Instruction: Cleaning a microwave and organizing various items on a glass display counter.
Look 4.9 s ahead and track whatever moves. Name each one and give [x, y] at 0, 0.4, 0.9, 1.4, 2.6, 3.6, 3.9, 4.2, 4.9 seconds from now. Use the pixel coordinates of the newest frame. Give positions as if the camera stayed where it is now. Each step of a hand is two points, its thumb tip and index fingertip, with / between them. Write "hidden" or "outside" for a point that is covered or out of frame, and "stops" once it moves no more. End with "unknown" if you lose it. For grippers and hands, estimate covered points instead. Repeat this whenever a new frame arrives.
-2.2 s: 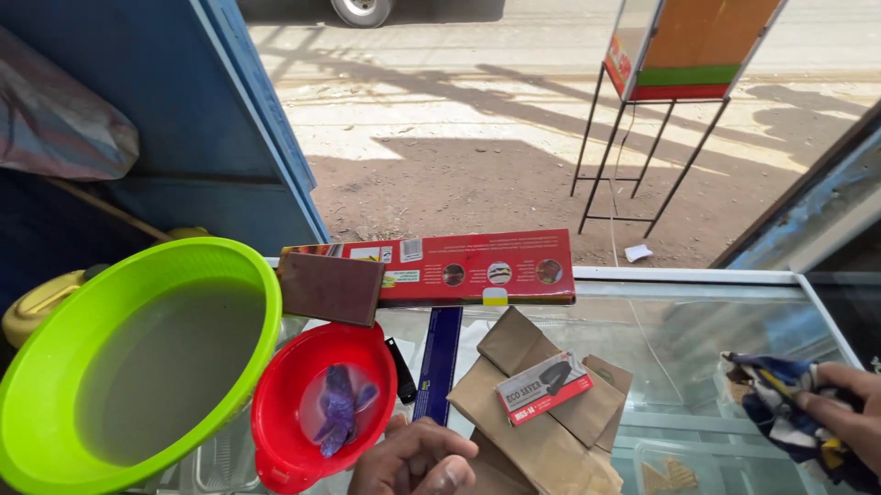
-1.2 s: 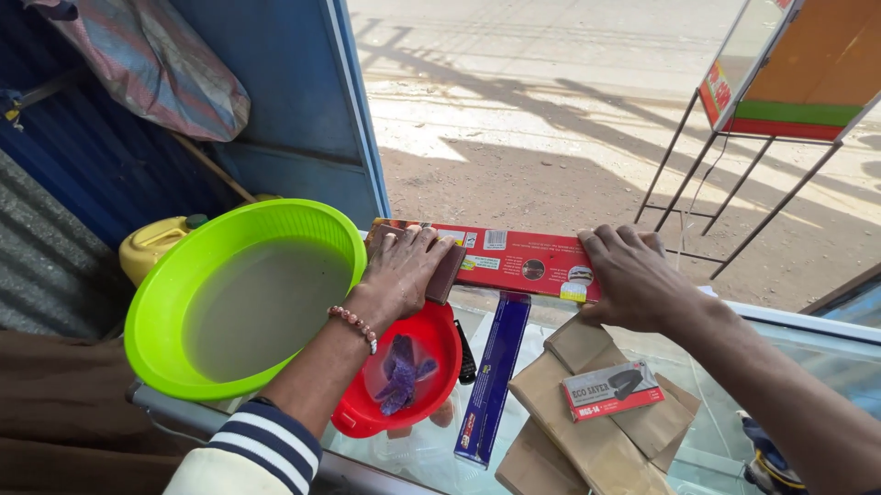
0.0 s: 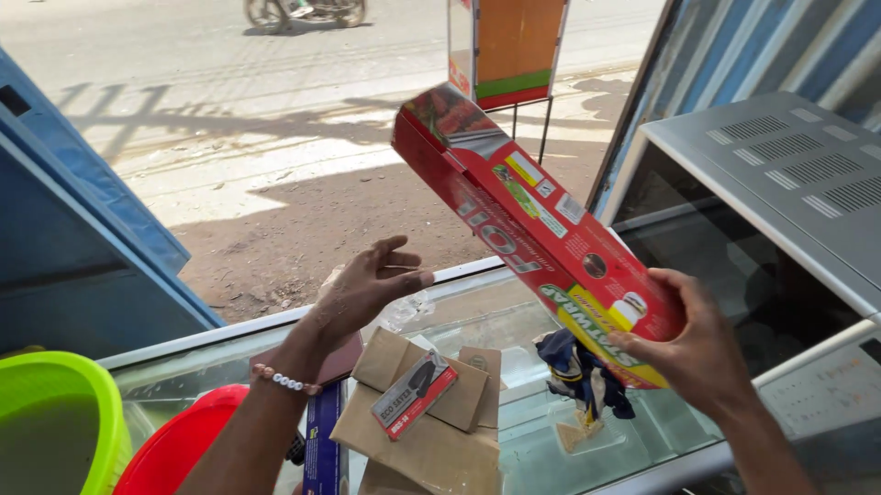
red Statwrap foil box: [537, 237] [475, 211] [496, 217] [522, 233] [498, 231] [474, 232] [474, 208] [447, 213] [470, 235]
navy patterned cleaning cloth: [582, 374] [582, 374] [639, 302] [560, 79] [575, 79] [564, 336] [543, 208] [548, 311] [586, 394]
left hand: [428, 276]/[407, 239] [479, 224]/[473, 186] [516, 254]/[504, 206] [497, 176]/[438, 30] [443, 184]/[422, 75] [419, 193]/[407, 91] [447, 184]/[437, 74] [404, 196]/[399, 75] [417, 178]/[411, 69]
right hand: [617, 339]/[645, 279] [620, 330]/[595, 311] [659, 303]/[658, 301] [560, 83]/[558, 3] [621, 50]/[589, 19] [572, 325]/[555, 295] [556, 226]/[540, 152] [555, 306]/[548, 260] [605, 381]/[587, 359]

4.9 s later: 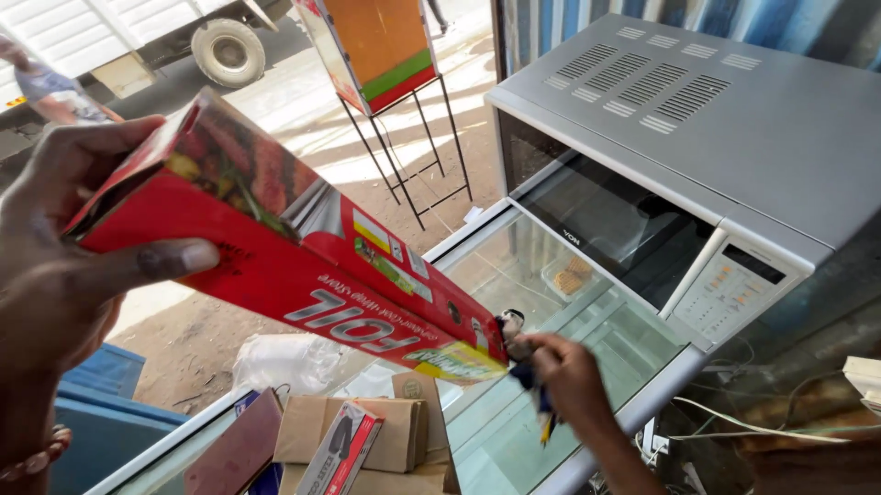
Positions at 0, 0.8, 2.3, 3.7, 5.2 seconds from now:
red Statwrap foil box: [324, 268] [304, 269] [309, 270] [405, 258] [449, 314]
navy patterned cleaning cloth: [526, 364] [494, 379] [496, 383] [467, 95] [450, 176]
left hand: [199, 248]/[147, 129] [181, 269]/[140, 135] [174, 269]/[143, 147] [330, 172]/[311, 53] [376, 119]/[361, 78]
right hand: [537, 347]/[516, 330] [476, 366]/[476, 328] [484, 361]/[486, 342] [502, 9]/outside [493, 68]/outside

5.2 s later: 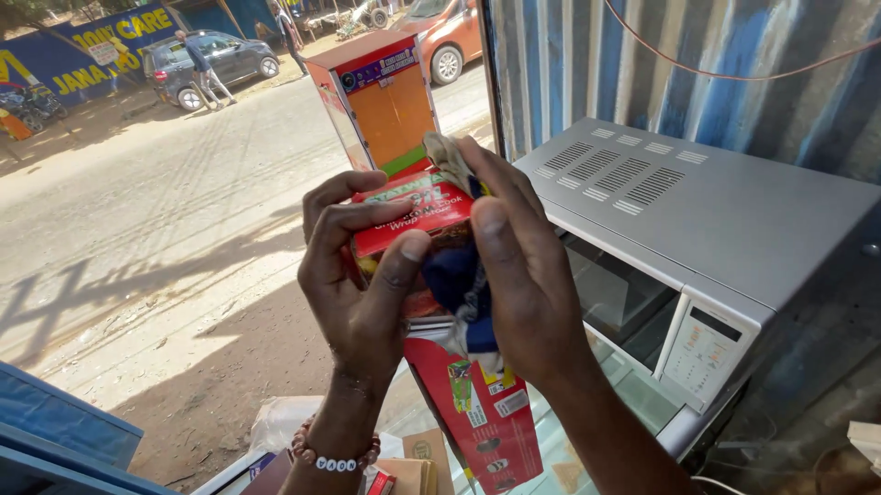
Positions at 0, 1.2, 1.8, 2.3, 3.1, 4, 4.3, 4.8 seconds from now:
red Statwrap foil box: [461, 364] [453, 344] [434, 339] [411, 341] [384, 293] [390, 300] [399, 381] [409, 345]
navy patterned cleaning cloth: [461, 268] [548, 279] [463, 271] [516, 449] [426, 339] [418, 274] [385, 232] [428, 295]
left hand: [414, 233]/[404, 206] [367, 219]/[377, 174] [398, 180]/[426, 202] [366, 197]/[378, 208] [366, 175]/[394, 175] [376, 168]/[410, 174] [366, 170]/[392, 204] [324, 123]/[389, 169]
right hand: [486, 210]/[465, 145] [582, 210]/[533, 195] [487, 212]/[442, 154] [521, 386]/[511, 375] [415, 350]/[402, 329] [388, 263]/[386, 257] [359, 227]/[357, 229] [353, 165]/[368, 144]

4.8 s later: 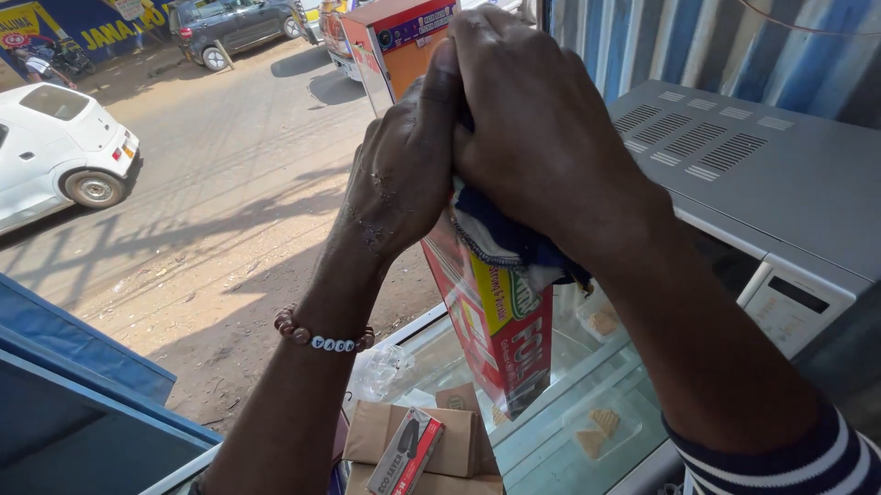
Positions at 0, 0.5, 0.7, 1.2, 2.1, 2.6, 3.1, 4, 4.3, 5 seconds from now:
red Statwrap foil box: [496, 296] [497, 296] [498, 286] [487, 263] [485, 315] [428, 340] [447, 360] [509, 347] [486, 362] [487, 358]
navy patterned cleaning cloth: [512, 247] [536, 214] [550, 193] [571, 352] [464, 378] [589, 366] [615, 360] [440, 411] [586, 381] [663, 367]
left hand: [444, 49]/[476, 114] [457, 65]/[464, 33] [535, 132]/[503, 56] [500, 203]/[466, 152] [348, 374]/[345, 235] [313, 399]/[313, 289] [332, 415]/[333, 321] [381, 417]/[331, 291] [385, 437]/[337, 302] [365, 428]/[348, 317]
right hand: [447, 106]/[463, 83] [464, 123]/[468, 99] [511, 91]/[503, 92] [583, 338]/[521, 298] [438, 258]/[416, 226] [589, 303]/[580, 298] [635, 311]/[621, 303] [421, 335]/[416, 299] [559, 311]/[557, 297] [657, 304]/[669, 330]

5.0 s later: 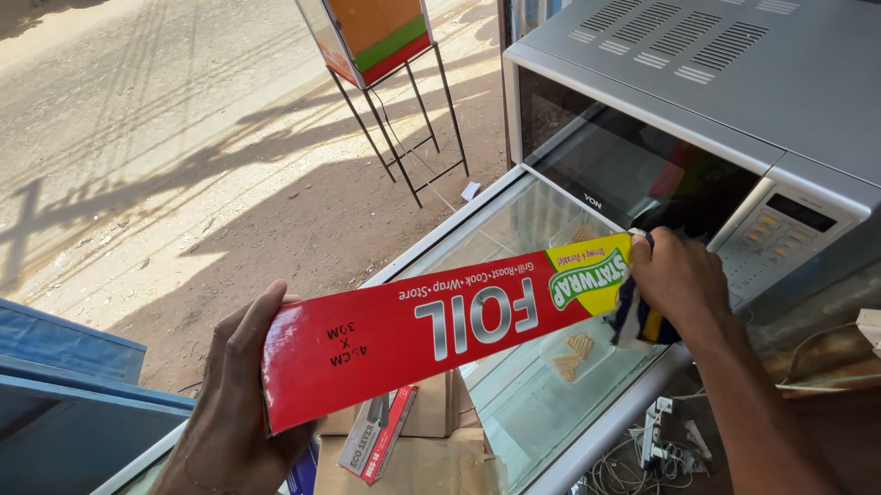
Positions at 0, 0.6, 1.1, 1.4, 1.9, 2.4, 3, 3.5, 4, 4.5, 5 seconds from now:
red Statwrap foil box: [454, 319] [503, 328] [473, 327] [458, 305] [400, 269] [702, 88] [842, 35] outside stops
navy patterned cleaning cloth: [644, 300] [402, 341] [534, 302] [629, 255] [701, 320] outside outside outside outside [755, 379] [738, 356]
left hand: [322, 410]/[279, 290] [331, 413]/[319, 309] [364, 412]/[317, 329] [357, 400]/[285, 301] [198, 244]/[209, 235] [355, 38]/[391, 64] [680, 7]/outside outside/[878, 30] [740, 179]/[684, 131] [752, 204]/[689, 130] [718, 216]/[684, 130]
right hand: [639, 234]/[650, 261] [404, 393]/[360, 285] [534, 275]/[536, 232] [644, 266]/[646, 238] [738, 261]/[679, 287] outside outside outside outside [745, 293]/[758, 275] [750, 271]/[758, 278]

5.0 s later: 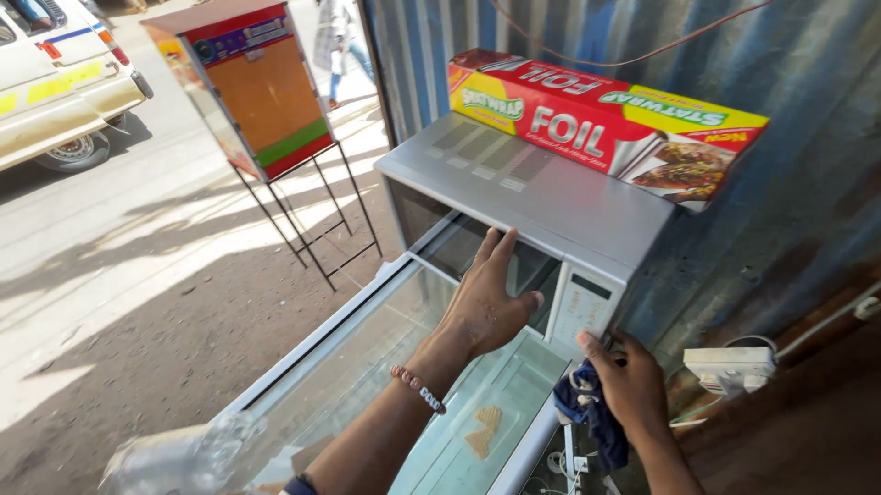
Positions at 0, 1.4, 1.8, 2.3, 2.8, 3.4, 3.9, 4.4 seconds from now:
navy patterned cleaning cloth: [592, 410] [406, 463] [411, 459] [417, 455] [417, 455] [418, 452] [424, 394] outside
left hand: [538, 297]/[508, 228] outside outside outside outside outside outside outside/[262, 427]
right hand: [585, 334]/[596, 337] [400, 457]/[397, 438] [398, 471]/[405, 428] [404, 466]/[410, 428] [401, 464]/[409, 430] [408, 442]/[416, 423] [432, 362]/[422, 346] outside/[230, 470]

